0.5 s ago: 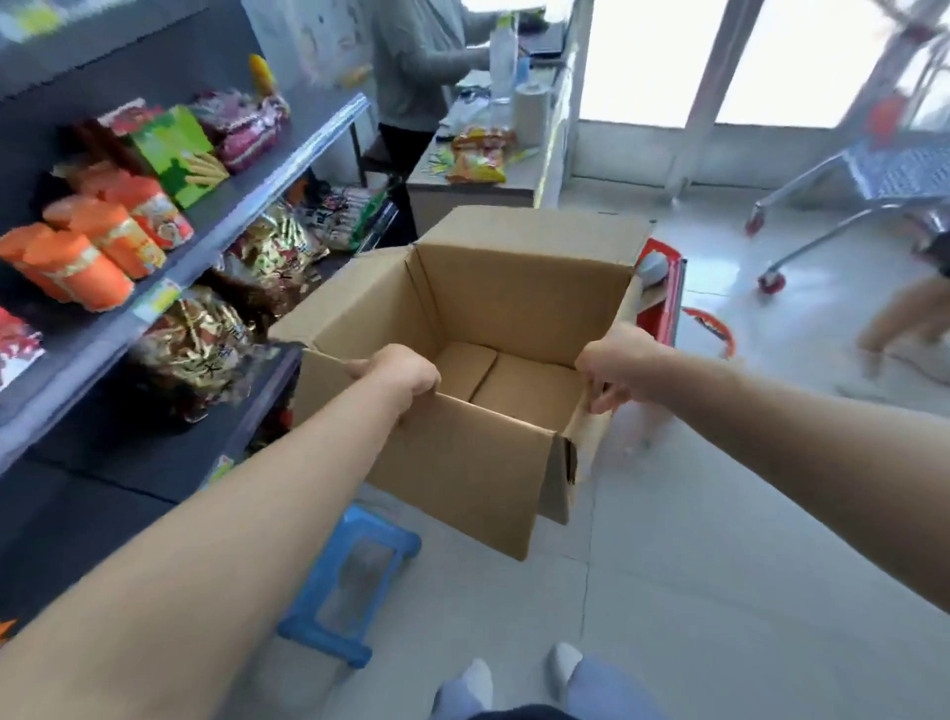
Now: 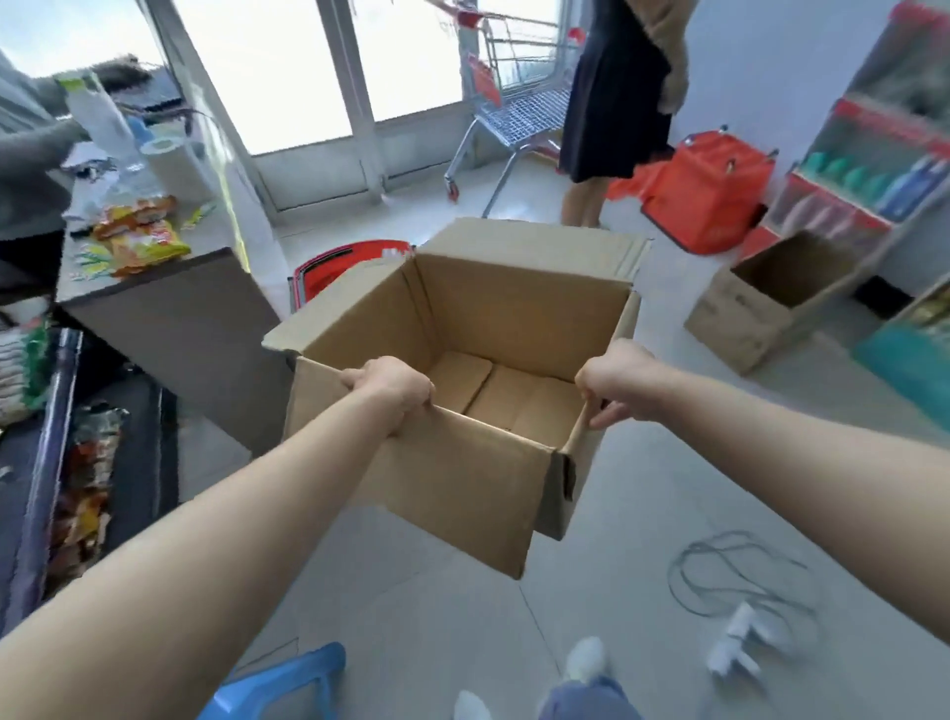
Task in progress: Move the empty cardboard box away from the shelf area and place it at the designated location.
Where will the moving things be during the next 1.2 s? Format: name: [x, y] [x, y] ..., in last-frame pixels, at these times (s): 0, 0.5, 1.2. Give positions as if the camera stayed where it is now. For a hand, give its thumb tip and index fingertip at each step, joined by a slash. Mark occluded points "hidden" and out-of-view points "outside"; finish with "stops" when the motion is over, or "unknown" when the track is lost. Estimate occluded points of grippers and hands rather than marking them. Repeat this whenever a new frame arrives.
empty open cardboard box: [472, 383] [740, 327] outside
left hand: [433, 401]/[410, 401] [690, 329]/[636, 300] [906, 260]/[872, 256]
right hand: [592, 397]/[587, 394] [869, 378]/[864, 370] outside

